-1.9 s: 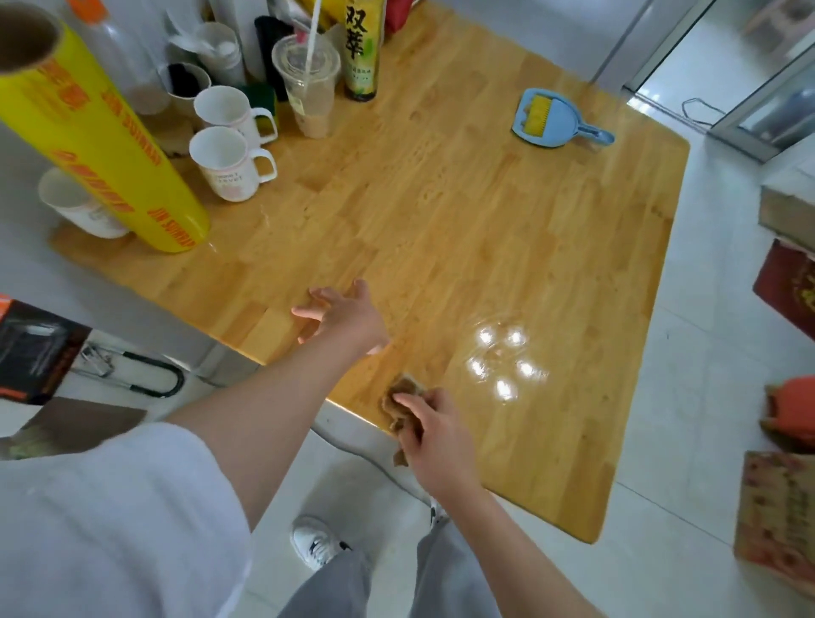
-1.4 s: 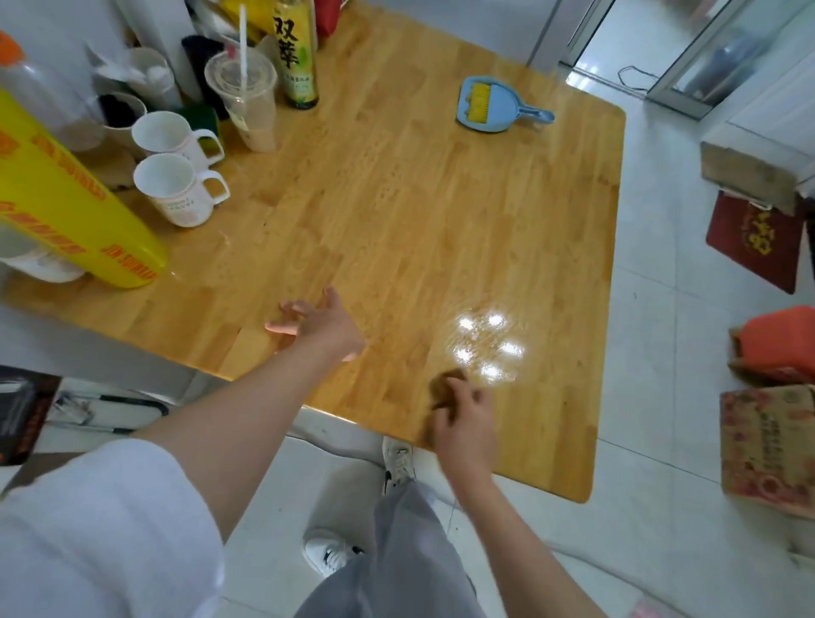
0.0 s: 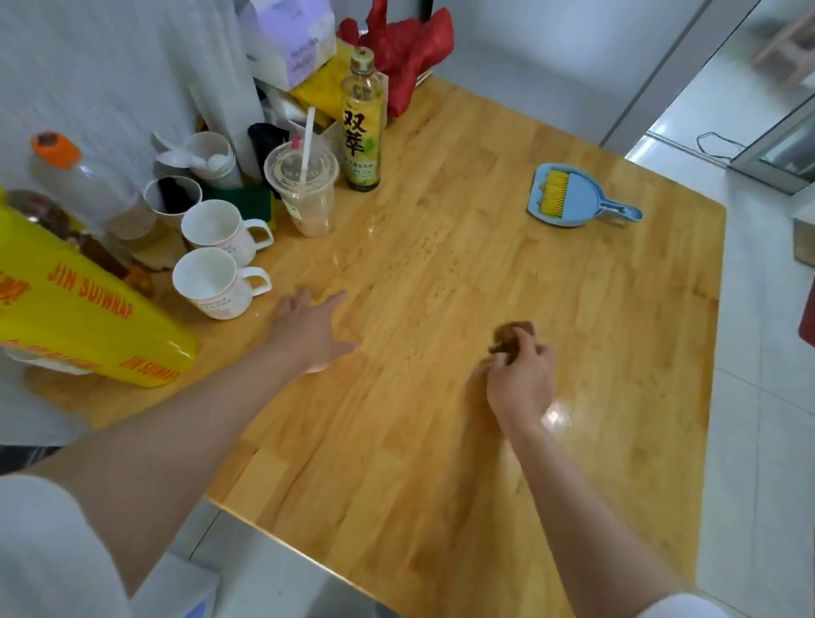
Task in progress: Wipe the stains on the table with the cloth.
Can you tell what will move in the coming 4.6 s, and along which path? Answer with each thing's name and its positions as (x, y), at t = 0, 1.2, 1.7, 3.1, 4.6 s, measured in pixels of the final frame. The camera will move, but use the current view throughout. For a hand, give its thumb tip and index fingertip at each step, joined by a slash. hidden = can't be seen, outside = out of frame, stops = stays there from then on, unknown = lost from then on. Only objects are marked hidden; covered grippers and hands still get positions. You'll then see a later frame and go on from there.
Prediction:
brown cloth: (509, 339) (477, 286) (488, 257) (402, 202) (396, 252)
yellow-labelled tea bottle: (362, 125) (362, 125) (362, 125) (362, 125) (377, 135)
left hand: (358, 344)/(341, 288) (368, 348)/(344, 297) (368, 346)/(344, 296) (379, 72)/(345, 20) (391, 79)/(397, 58)
right hand: (509, 355)/(516, 334) (484, 301)/(473, 281) (492, 264)/(484, 244) (412, 209)/(398, 195) (404, 269)/(393, 247)

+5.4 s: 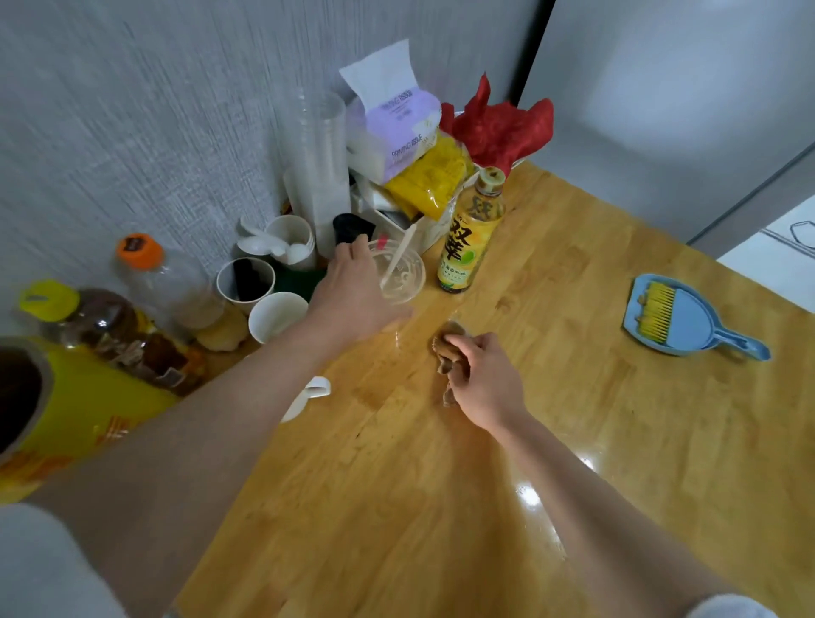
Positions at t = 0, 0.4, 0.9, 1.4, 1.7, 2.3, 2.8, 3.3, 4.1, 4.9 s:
brown cloth: (447, 347) (362, 340) (359, 335) (440, 364) (448, 370) (385, 365) (381, 408) (488, 404) (294, 574) (316, 446)
clear plastic cup with straw: (396, 276) (379, 227) (384, 239) (424, 267) (414, 279) stops
white mug: (298, 399) (298, 399) (298, 399) (298, 399) (298, 399) (285, 379) (277, 373) (285, 374) (265, 383) (265, 383)
yellow roll of cling film: (70, 408) (70, 408) (70, 408) (70, 408) (70, 408) (70, 408) (70, 408) (70, 408) (70, 408) (35, 447)
left hand: (416, 313)/(362, 235) (419, 238)/(349, 174) (410, 261)/(347, 196) (440, 313)/(386, 210) (314, 385)/(280, 330) (302, 395)/(256, 331) (297, 385)/(249, 322) (312, 389)/(255, 348) (188, 538)/(158, 563) (31, 522)/outside
right hand: (457, 361)/(450, 335) (367, 358)/(355, 329) (372, 349)/(353, 324) (447, 382)/(441, 351) (454, 381)/(442, 357) (392, 381)/(387, 351) (393, 421)/(376, 398) (493, 426)/(478, 395) (309, 601)/(284, 567) (319, 458)/(317, 422)

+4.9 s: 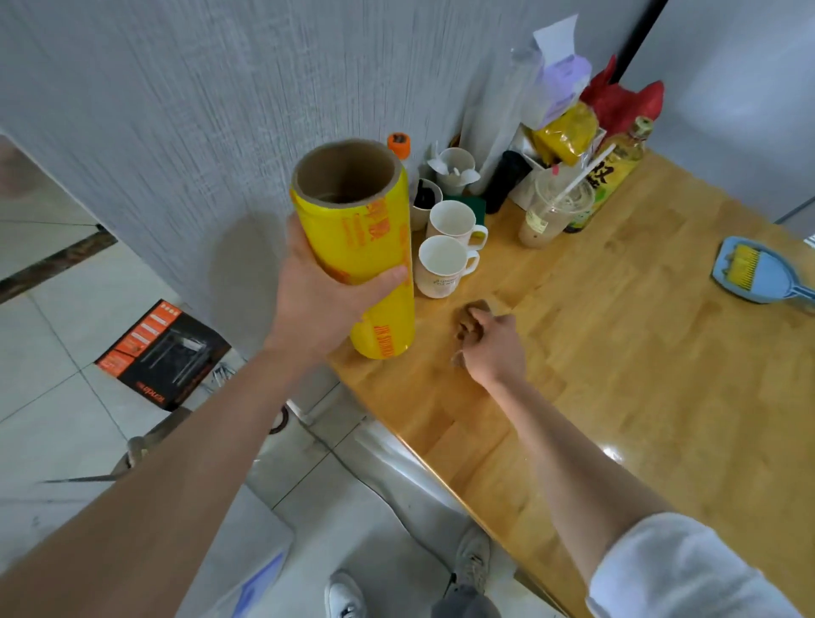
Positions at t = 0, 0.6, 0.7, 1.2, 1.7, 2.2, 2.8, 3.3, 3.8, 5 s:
brown cloth: (470, 324) (361, 369) (393, 371) (391, 367) (414, 343) (463, 343) (344, 343) (607, 358) (533, 445) outside
yellow roll of cling film: (365, 248) (373, 160) (376, 143) (405, 172) (380, 210) (402, 227) (387, 225) (373, 234) stops
left hand: (405, 270)/(332, 208) (410, 195)/(336, 128) (416, 174)/(338, 107) (432, 203)/(370, 122) (414, 237)/(358, 168) (433, 252)/(376, 172) (409, 261)/(350, 208) (433, 373)/(452, 353) (454, 385)/(440, 356) (617, 582)/(620, 521)
right hand: (475, 330)/(469, 308) (378, 385)/(357, 365) (407, 385)/(388, 365) (398, 377)/(381, 360) (425, 355)/(409, 335) (474, 355)/(462, 334) (346, 369)/(343, 342) (599, 370)/(607, 353) (535, 468)/(526, 433) outside

